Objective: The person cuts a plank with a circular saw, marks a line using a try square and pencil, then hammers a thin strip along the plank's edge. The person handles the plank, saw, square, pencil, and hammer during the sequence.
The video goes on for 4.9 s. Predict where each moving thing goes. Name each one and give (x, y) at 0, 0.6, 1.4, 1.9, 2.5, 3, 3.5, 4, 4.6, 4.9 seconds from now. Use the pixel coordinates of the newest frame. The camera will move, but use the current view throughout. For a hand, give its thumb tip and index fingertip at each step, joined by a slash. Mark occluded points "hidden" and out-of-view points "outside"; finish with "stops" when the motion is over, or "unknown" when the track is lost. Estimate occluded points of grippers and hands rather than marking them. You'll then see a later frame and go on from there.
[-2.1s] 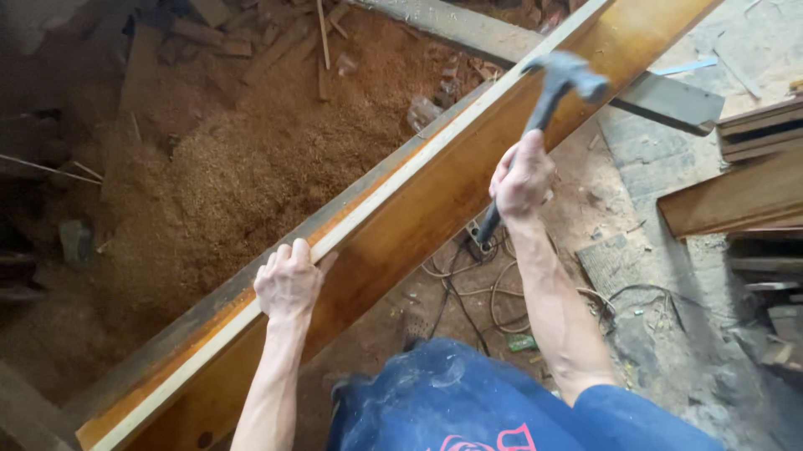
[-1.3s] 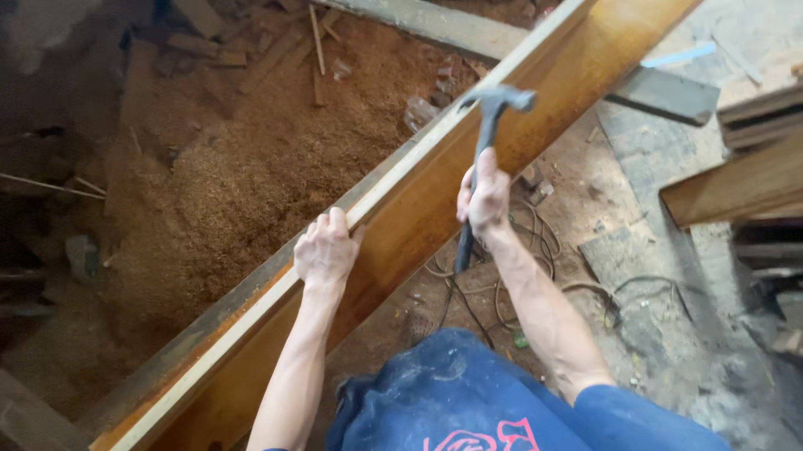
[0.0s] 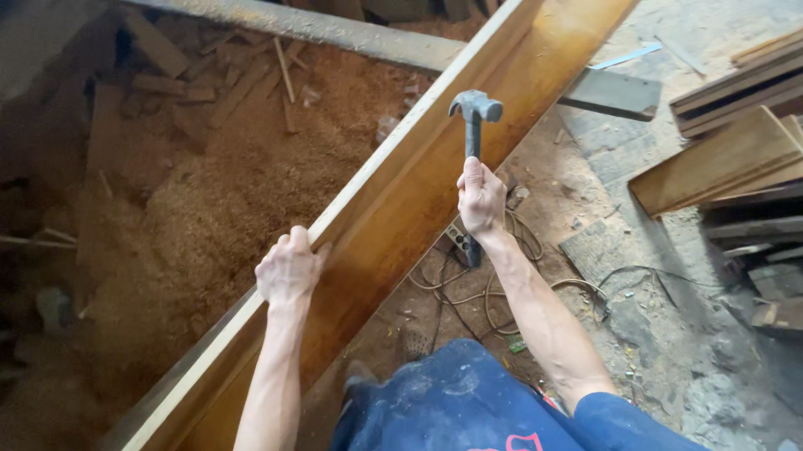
claw hammer: (473, 153) (519, 86) (566, 27) (528, 149) (515, 201) (516, 257) (601, 327) (615, 292) (694, 269) (710, 309)
long pale plank with white patches: (351, 213) (411, 164) (402, 158) (362, 285) (387, 233) outside stops
left hand: (329, 245)/(302, 245) (399, 176)/(378, 176) (403, 166)/(376, 161) (437, 234)/(429, 219) (437, 215)/(432, 210) (467, 331)/(461, 338) (657, 398)/(655, 402) (771, 301)/(767, 302) (754, 204)/(734, 196) (725, 204)/(693, 198)
right hand: (475, 160)/(464, 188) (524, 83)/(510, 117) (567, 23)/(562, 62) (529, 158)/(527, 174) (516, 208)/(523, 210) (545, 261)/(544, 261) (616, 319)/(608, 319) (622, 281)/(632, 280) (692, 260)/(690, 270) (702, 298)/(706, 305)

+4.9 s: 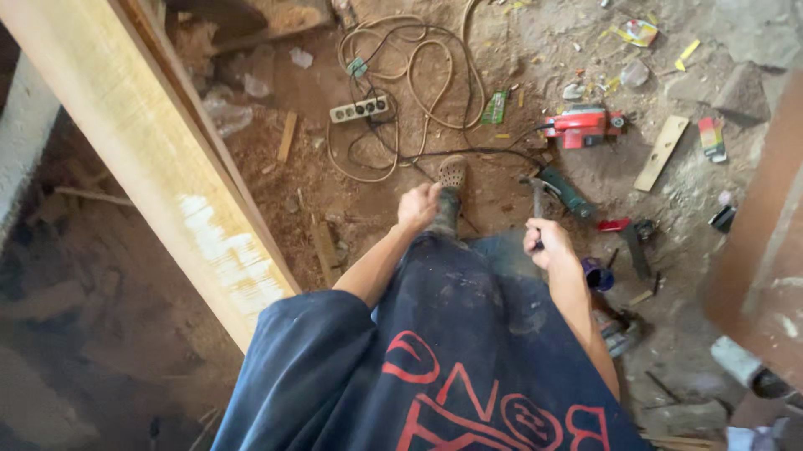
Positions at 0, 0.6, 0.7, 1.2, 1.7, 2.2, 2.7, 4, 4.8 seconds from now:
claw hammer: (538, 210) (481, 52) (487, 28) (793, 115) (736, 237) (756, 279) (725, 295) hidden hidden
left hand: (439, 187)/(434, 197) (422, 148)/(427, 167) (432, 128)/(436, 147) (717, 51)/(689, 64) (737, 155)/(711, 151) (744, 199)/(719, 188) (756, 256)/(741, 244) (662, 217)/(653, 216) (624, 173)/(621, 173)
right hand: (526, 217)/(531, 223) (505, 98)/(510, 101) (538, 91)/(534, 89) (754, 133)/(745, 140) (714, 231)/(703, 231) (740, 277)/(727, 274) (715, 293)/(709, 289) (789, 226)/(786, 218) (659, 115)/(653, 114)

